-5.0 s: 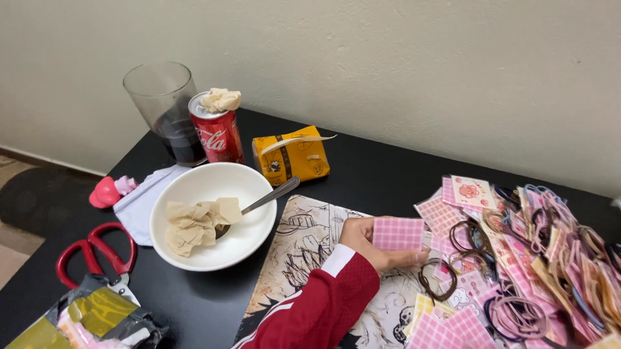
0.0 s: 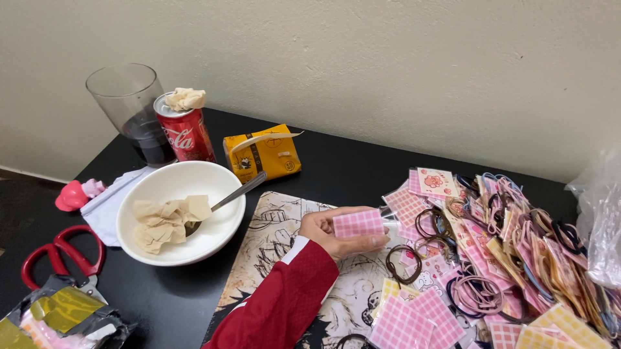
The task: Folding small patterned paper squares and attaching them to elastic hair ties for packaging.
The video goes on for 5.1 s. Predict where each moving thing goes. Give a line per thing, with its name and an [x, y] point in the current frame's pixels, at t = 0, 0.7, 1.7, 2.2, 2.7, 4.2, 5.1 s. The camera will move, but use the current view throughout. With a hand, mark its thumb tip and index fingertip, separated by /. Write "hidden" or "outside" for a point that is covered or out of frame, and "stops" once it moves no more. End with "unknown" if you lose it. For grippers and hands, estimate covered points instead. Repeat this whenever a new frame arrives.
pink checkered paper packet: [358, 224] [357, 221] [358, 223] [359, 222] [358, 223] [364, 235] [369, 235]
beige hair ties: hidden hidden hidden [446, 235] [364, 264] [346, 324] [346, 324]
left hand: [381, 248]/[369, 212] [382, 239]/[374, 214] [382, 242]/[374, 213] [384, 241]/[376, 212] [377, 243]/[371, 214] [379, 244]/[377, 225] [390, 249]/[380, 215]
right hand: outside/[472, 329] [441, 292]/[436, 256] [434, 253]/[440, 242] [459, 234]/[452, 233] [378, 268]/[368, 242] [385, 248]/[393, 224] [396, 233]/[402, 221]

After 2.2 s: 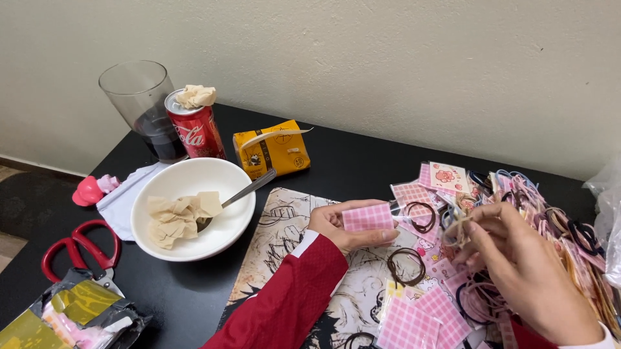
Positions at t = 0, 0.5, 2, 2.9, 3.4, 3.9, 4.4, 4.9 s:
pink checkered paper packet: [369, 218] [368, 219] [373, 231] [378, 231] [378, 235] [385, 236] [380, 233] [376, 232]
beige hair ties: [457, 232] [374, 260] [355, 320] stops
light blue hair tie: hidden hidden [419, 240] [425, 231] [420, 234] [411, 230] [417, 222] [409, 221]
left hand: [394, 237]/[386, 208] [386, 239]/[380, 210] [389, 240]/[387, 221] [400, 246]/[390, 211] [395, 236]/[390, 220] [400, 246]/[393, 211] [397, 241]/[392, 210] [385, 224]/[387, 209]
right hand: [470, 231]/[463, 230] [387, 264]/[378, 238] [395, 244]/[403, 221] [405, 229]/[412, 217] [403, 232]/[413, 218] [403, 238]/[410, 219] [406, 239]/[408, 221] [397, 241]/[391, 228]

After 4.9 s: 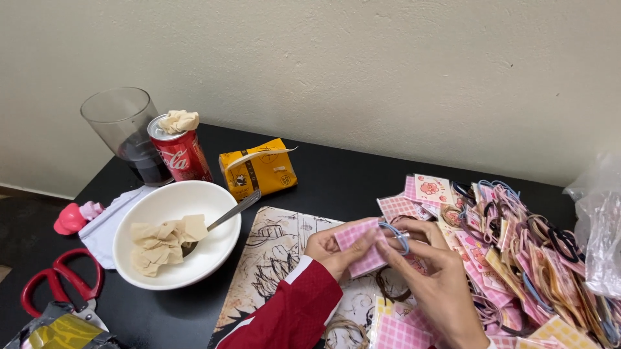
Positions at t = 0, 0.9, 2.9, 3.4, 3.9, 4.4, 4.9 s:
pink checkered paper packet: [363, 248] [381, 240] [377, 250] [375, 253] [378, 259] [379, 255] [383, 253]
left hand: [371, 239]/[373, 225] [379, 247]/[378, 235] [376, 244]/[372, 218] [371, 242]/[368, 222] [375, 244]/[375, 230] [377, 243]/[376, 235] [381, 248]/[380, 235]

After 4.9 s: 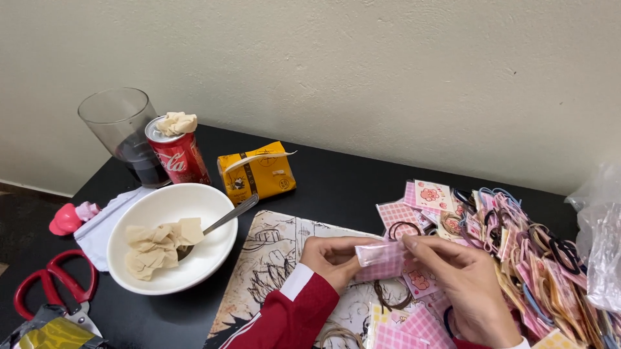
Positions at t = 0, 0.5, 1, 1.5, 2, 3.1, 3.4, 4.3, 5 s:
pink checkered paper packet: [382, 261] [383, 261] [385, 259] [384, 259] [381, 254] [373, 259] [379, 259] [376, 271] outside
left hand: [380, 256]/[379, 242] [382, 268]/[379, 244] [382, 270]/[380, 247] [380, 267]/[378, 246] [376, 261]/[375, 242] [371, 248]/[371, 241] [364, 240]/[366, 234] [368, 247]/[374, 245] [413, 285]/[409, 278]
right hand: [410, 245]/[404, 237] [412, 248]/[407, 235] [411, 248]/[409, 232] [410, 249]/[410, 232] [402, 251]/[402, 235] [398, 256]/[391, 246] [403, 254]/[398, 247] [394, 261]/[389, 258] outside

